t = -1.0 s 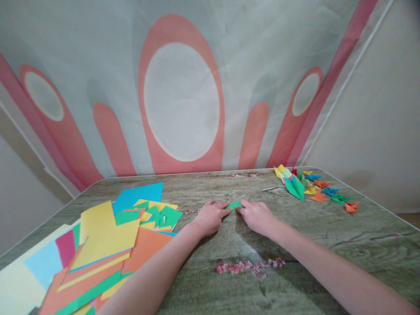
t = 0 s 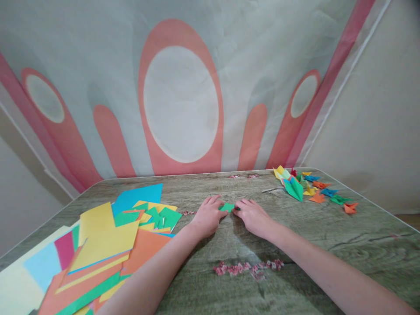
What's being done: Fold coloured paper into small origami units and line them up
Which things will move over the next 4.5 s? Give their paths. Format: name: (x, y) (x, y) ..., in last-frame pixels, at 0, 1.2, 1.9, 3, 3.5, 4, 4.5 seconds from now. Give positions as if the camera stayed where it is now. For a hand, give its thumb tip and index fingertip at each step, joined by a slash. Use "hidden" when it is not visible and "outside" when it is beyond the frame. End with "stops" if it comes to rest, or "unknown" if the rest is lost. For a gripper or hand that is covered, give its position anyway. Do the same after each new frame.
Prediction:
left hand: (221, 217)/(230, 215) (226, 223)/(231, 212) (220, 222)/(223, 220) (227, 217)/(226, 201) (222, 213)/(228, 205) (225, 208)/(225, 209) (229, 209)/(227, 211)
right hand: (239, 215)/(235, 215) (238, 214)/(231, 213) (242, 215)/(234, 213) (237, 212)/(234, 200) (238, 209)/(232, 202) (239, 208)/(239, 207) (240, 208)/(233, 204)

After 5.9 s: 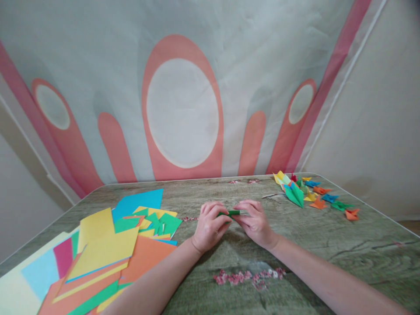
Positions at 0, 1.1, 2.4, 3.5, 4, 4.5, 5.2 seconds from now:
left hand: (229, 222)/(232, 222) (231, 222)/(233, 219) (223, 211)/(226, 209) (223, 216)/(228, 216) (226, 219)/(229, 218) (224, 212)/(225, 214) (224, 212)/(223, 212)
right hand: (237, 218)/(231, 219) (236, 218)/(233, 220) (239, 211)/(237, 212) (239, 217)/(235, 217) (238, 218)/(235, 219) (239, 211)/(240, 200) (239, 208)/(237, 209)

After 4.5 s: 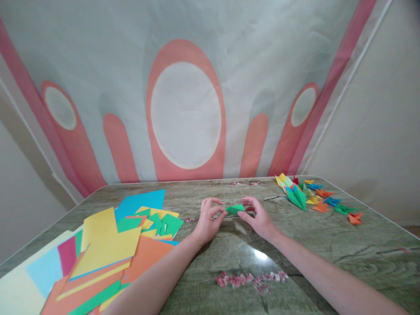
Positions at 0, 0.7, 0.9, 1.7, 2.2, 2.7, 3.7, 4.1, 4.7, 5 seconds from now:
small folded green paper: (234, 209) (233, 208) (233, 208) (234, 212) (232, 210) (232, 211) (230, 216) (230, 217) (230, 220) (233, 223)
left hand: (226, 213)/(227, 215) (226, 213)/(225, 214) (226, 213)/(225, 214) (223, 217)/(224, 211) (223, 215)/(225, 213) (224, 217)/(228, 215) (232, 221)/(230, 222) (233, 222)/(231, 225) (233, 220)/(232, 223) (236, 224)/(234, 227)
right hand: (241, 213)/(242, 202) (241, 210)/(239, 211) (241, 210)/(240, 210) (240, 215)/(242, 206) (243, 214)/(238, 212) (242, 215)/(237, 213) (237, 219)/(238, 207) (236, 219)/(236, 212) (239, 213)/(238, 222) (238, 214)/(239, 224)

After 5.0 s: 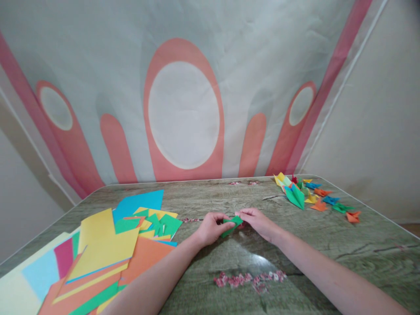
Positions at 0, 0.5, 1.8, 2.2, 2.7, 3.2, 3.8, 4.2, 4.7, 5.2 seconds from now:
small folded green paper: (232, 223) (231, 225) (229, 227) (228, 226) (227, 225) (227, 224) (229, 215) stops
left hand: (234, 224)/(233, 227) (234, 225)/(232, 227) (233, 221)/(232, 228) (232, 219)/(230, 225) (232, 220)/(231, 225) (229, 214)/(230, 220) (225, 211)/(232, 219) (226, 210)/(233, 221) (228, 210)/(230, 221) (231, 214)/(228, 221)
right hand: (236, 214)/(238, 224) (236, 219)/(238, 229) (234, 221)/(237, 226) (234, 221)/(239, 229) (234, 224)/(240, 230) (234, 221)/(237, 228) (237, 214)/(237, 220) stops

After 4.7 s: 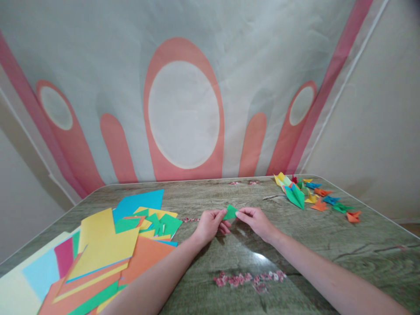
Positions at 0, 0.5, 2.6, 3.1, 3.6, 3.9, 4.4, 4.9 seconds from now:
right hand: (237, 214)/(237, 221) (237, 213)/(236, 219) (242, 206)/(239, 210) (243, 206)/(240, 209) (241, 207)/(238, 213) (237, 210)/(237, 219) (235, 218)/(229, 214) (234, 220)/(230, 212)

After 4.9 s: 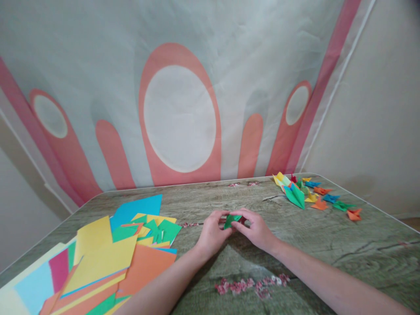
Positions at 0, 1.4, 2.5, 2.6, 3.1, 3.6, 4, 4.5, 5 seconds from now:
small folded green paper: (231, 220) (232, 221) (231, 226) (231, 227) (232, 229) (233, 229) (231, 222) stops
left hand: (234, 229)/(232, 214) (234, 232)/(235, 220) (228, 230)/(236, 221) (227, 230)/(235, 222) (229, 231)/(235, 225) (239, 245)/(235, 224) (240, 248)/(236, 229) (242, 251)/(237, 230) (239, 260)/(238, 232)
right hand: (234, 224)/(229, 216) (233, 229)/(229, 219) (237, 225)/(233, 223) (237, 226)/(234, 225) (237, 228)/(235, 228) (239, 229)/(236, 228) (238, 228)/(237, 229) (238, 229)/(231, 222) (239, 229)/(231, 222)

